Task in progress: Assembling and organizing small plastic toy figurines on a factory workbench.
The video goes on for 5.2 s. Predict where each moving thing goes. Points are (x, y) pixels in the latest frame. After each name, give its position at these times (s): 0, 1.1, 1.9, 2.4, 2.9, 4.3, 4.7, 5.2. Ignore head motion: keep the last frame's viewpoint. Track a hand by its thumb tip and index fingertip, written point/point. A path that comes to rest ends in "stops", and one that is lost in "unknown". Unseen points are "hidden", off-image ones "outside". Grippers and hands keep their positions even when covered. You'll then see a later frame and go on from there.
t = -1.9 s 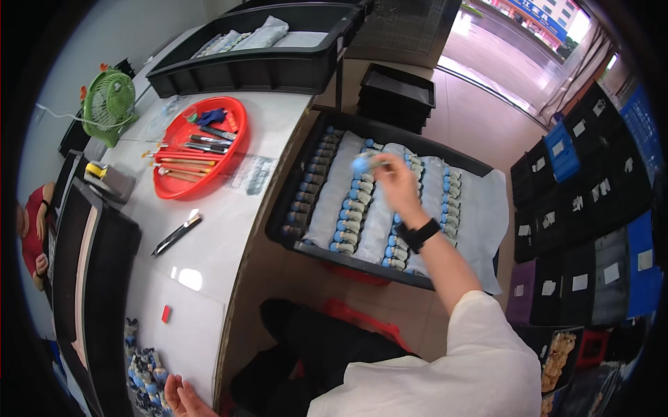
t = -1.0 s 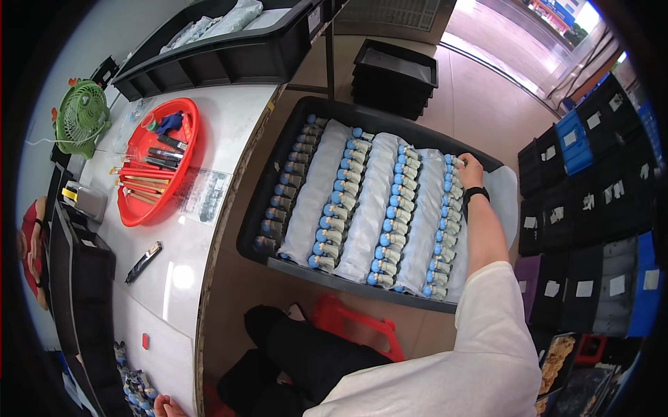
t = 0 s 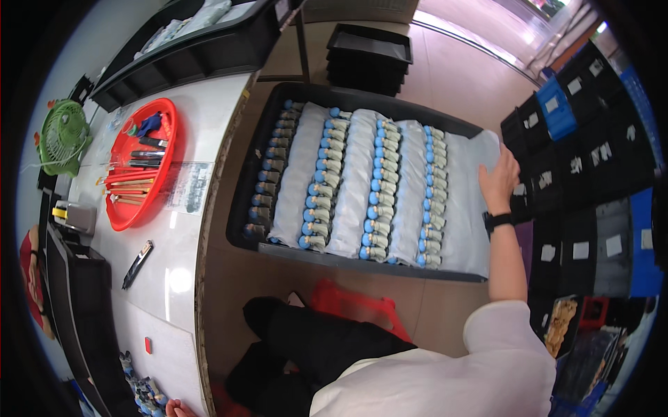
white foam sheet: (468, 203) (416, 188) (411, 194) (405, 207) stops
blue-haired toy figurine: hidden hidden hidden hidden hidden outside outside (191, 415)
left hand: (174, 410)/(174, 403) (180, 410)/(174, 403) (176, 408)/(173, 399) (174, 404)/(172, 397) (181, 394)/(174, 388) outside outside outside/(170, 410)
right hand: (486, 166)/(504, 145) (354, 230)/(341, 208) (383, 147)/(394, 128) (460, 177)/(461, 177) (422, 182)/(435, 173) (163, 375)/(159, 371) (163, 383)/(161, 378) (191, 406)/(187, 401)

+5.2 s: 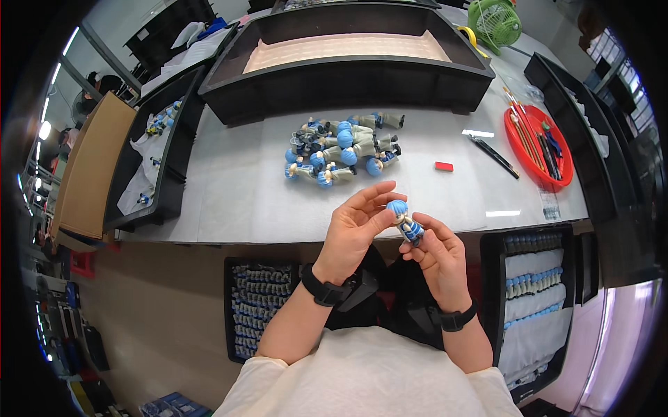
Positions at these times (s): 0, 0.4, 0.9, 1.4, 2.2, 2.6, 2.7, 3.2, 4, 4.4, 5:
blue-haired toy figurine: (406, 222) (416, 225) (425, 254) (529, 353) hidden hidden hidden hidden hidden hidden hidden
blue-haired toy figurine: (300, 171) (300, 171) (300, 171) (300, 171) (300, 171) (300, 171) (300, 171) (302, 180) (375, 195) (373, 193) (381, 209)
left hand: (391, 213)/(398, 190) (396, 217)/(405, 205) (415, 250)/(425, 233) (444, 284)/(456, 274) (448, 288)/(460, 281) (361, 226)/(369, 208) (336, 206)/(342, 186) (300, 189)/(296, 171) (359, 200)/(360, 181) (356, 195)/(360, 185) (365, 216)/(367, 200)
right hand: (433, 229)/(415, 215) (421, 247)/(441, 210) (444, 261)/(437, 239) (523, 362)/(535, 349) (486, 387)/(487, 385) (514, 290)/(518, 278) (492, 277)/(496, 264) (373, 211)/(368, 198) (388, 207)/(386, 183) (391, 207)/(390, 173) (393, 212)/(386, 194)

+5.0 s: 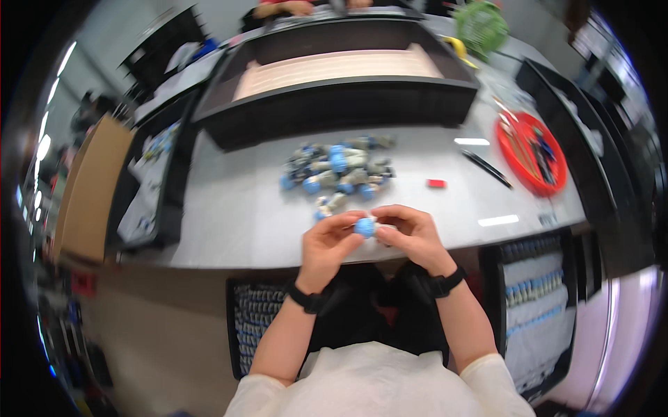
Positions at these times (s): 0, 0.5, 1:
blue-haired toy figurine: (372, 227) (557, 325) (501, 389)
left hand: (356, 235)/(357, 220) (318, 211)/(325, 204) (316, 207)/(324, 199)
right hand: (383, 229)/(376, 212) (544, 328)/(554, 318) (493, 392)/(501, 384)

